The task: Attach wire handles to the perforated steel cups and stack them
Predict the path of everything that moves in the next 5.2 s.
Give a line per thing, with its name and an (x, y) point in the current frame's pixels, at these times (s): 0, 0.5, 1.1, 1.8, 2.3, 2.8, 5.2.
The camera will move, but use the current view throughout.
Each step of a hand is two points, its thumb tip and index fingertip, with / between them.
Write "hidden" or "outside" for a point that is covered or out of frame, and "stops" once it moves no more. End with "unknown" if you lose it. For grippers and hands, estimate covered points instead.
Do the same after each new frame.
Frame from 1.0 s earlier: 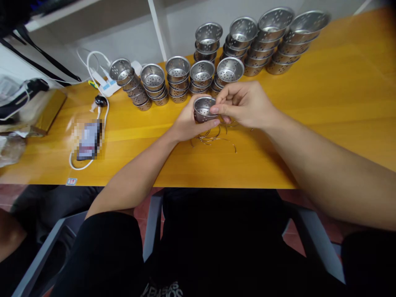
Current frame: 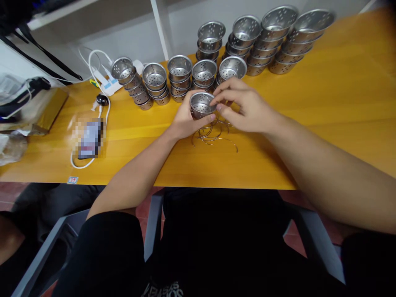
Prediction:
perforated steel cup: (202, 106) (202, 105) (219, 62) (203, 65) stops
perforated steel cup: (211, 35) (211, 35) (211, 35) (211, 35) (211, 35) hidden (306, 52)
left hand: (215, 116)/(205, 93) (214, 118)/(205, 93) (210, 111)/(202, 93) (208, 113)/(206, 100) (206, 112)/(205, 102) (208, 113)/(206, 104) (205, 113)/(205, 104)
right hand: (207, 113)/(210, 110) (207, 122)/(206, 113) (222, 81)/(221, 76) (205, 79)/(210, 69) (194, 44)/(208, 9) (192, 64)/(205, 54) (276, 84)/(284, 53)

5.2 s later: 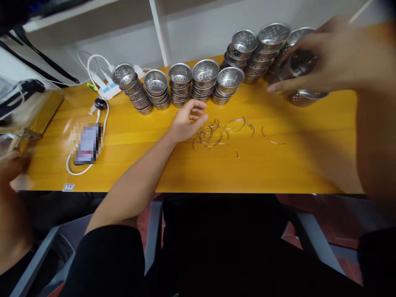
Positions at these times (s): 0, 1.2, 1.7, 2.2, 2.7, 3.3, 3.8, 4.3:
perforated steel cup: (299, 64) (206, 107) (198, 109) (199, 108) (197, 107) (197, 103) (197, 107) (199, 107)
curved wire handle: hidden hidden hidden hidden (214, 126) (215, 125) (224, 114) (224, 111)
left hand: (204, 118)/(204, 109) (210, 124)/(203, 95) (207, 119)/(195, 100) (208, 122)/(197, 97) (207, 118)/(196, 95) (203, 113)/(194, 90) (211, 118)/(198, 93) (209, 119)/(199, 94)
right hand: (271, 92)/(278, 64) (206, 117)/(209, 92) (213, 137)/(208, 135) (214, 131)/(215, 134) (216, 131)/(217, 131) (215, 125)/(215, 126) (212, 109)/(219, 105) (214, 103)/(221, 104)

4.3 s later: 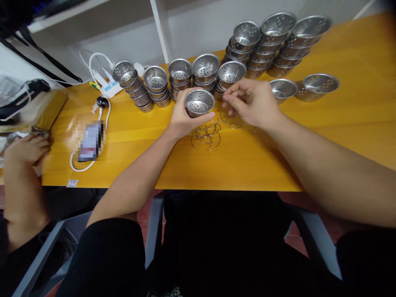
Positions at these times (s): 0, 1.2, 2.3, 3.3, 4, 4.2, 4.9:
perforated steel cup: (199, 103) (209, 110) (207, 111) (204, 108) (203, 108) (213, 88) (237, 61)
curved wire handle: (225, 107) (217, 99) (217, 106) (212, 102) hidden hidden hidden
left hand: (210, 115)/(200, 90) (215, 128)/(206, 92) (217, 127)/(212, 99) (212, 123)/(207, 95) (210, 124)/(204, 92) (212, 118)/(202, 90) (208, 115)/(206, 93)
right hand: (214, 98)/(222, 100) (209, 102)/(219, 104) (213, 118)/(220, 112) (208, 116)/(213, 104) (207, 123)/(204, 117) (214, 106)/(219, 96) (235, 73)/(235, 69)

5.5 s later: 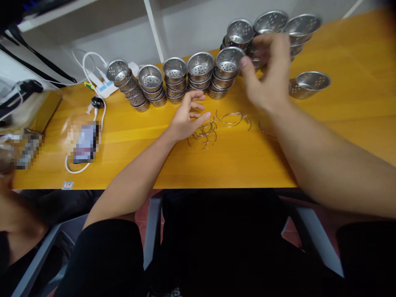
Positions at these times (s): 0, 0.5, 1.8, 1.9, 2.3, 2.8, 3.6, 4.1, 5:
left hand: (205, 115)/(202, 95) (203, 113)/(202, 92) (199, 104)/(194, 92) (201, 106)/(196, 93) (201, 115)/(194, 90) (203, 115)/(192, 89) (204, 110)/(191, 86) (201, 109)/(189, 84) (200, 107)/(191, 82)

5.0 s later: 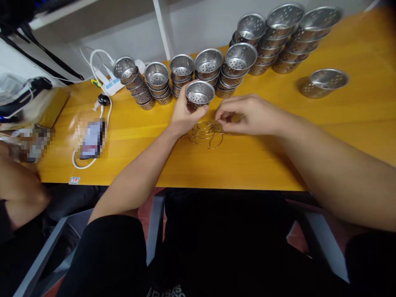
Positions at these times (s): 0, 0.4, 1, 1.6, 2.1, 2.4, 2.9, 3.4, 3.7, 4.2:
perforated steel cup: (199, 94) (199, 99) (207, 103) (212, 108) (208, 106) (210, 107) (208, 105) (207, 105) (208, 105) (275, 56)
curved wire handle: (215, 124) (217, 106) (220, 93) (219, 95) (220, 103) (219, 102) (216, 99) hidden hidden hidden
left hand: (207, 105)/(198, 79) (212, 112)/(200, 87) (213, 115)/(206, 89) (223, 123)/(214, 91) (220, 117)/(214, 99) (221, 121)/(214, 95) (219, 120)/(210, 93) (215, 119)/(208, 90) (218, 118)/(209, 91) (213, 117)/(210, 102)
right hand: (216, 128)/(219, 126) (215, 119)/(217, 112) (217, 97)/(216, 98) (212, 97)/(210, 98) (213, 115)/(221, 110) (211, 117)/(221, 108) (210, 109)/(215, 99) (214, 116)/(210, 113) (210, 124)/(213, 117) (285, 65)/(288, 61)

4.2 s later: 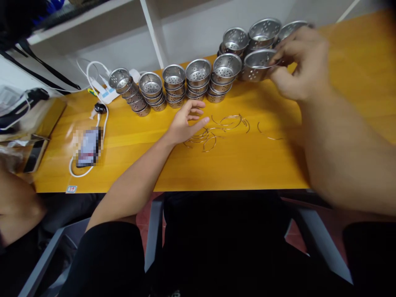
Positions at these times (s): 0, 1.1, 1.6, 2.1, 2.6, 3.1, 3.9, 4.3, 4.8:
perforated steel cup: (259, 65) (242, 88) stops
perforated steel cup: (303, 88) (303, 88) (282, 86) (210, 121) (198, 110) (200, 112) (198, 110) (197, 111) (194, 111)
curved wire handle: hidden hidden hidden hidden hidden (219, 125) (220, 122) (214, 102) (214, 121)
left hand: (206, 121)/(203, 108) (205, 121)/(204, 112) (208, 124)/(206, 112) (218, 135)/(214, 108) (203, 121)/(198, 97) (204, 124)/(200, 101) (204, 121)/(197, 98) stops

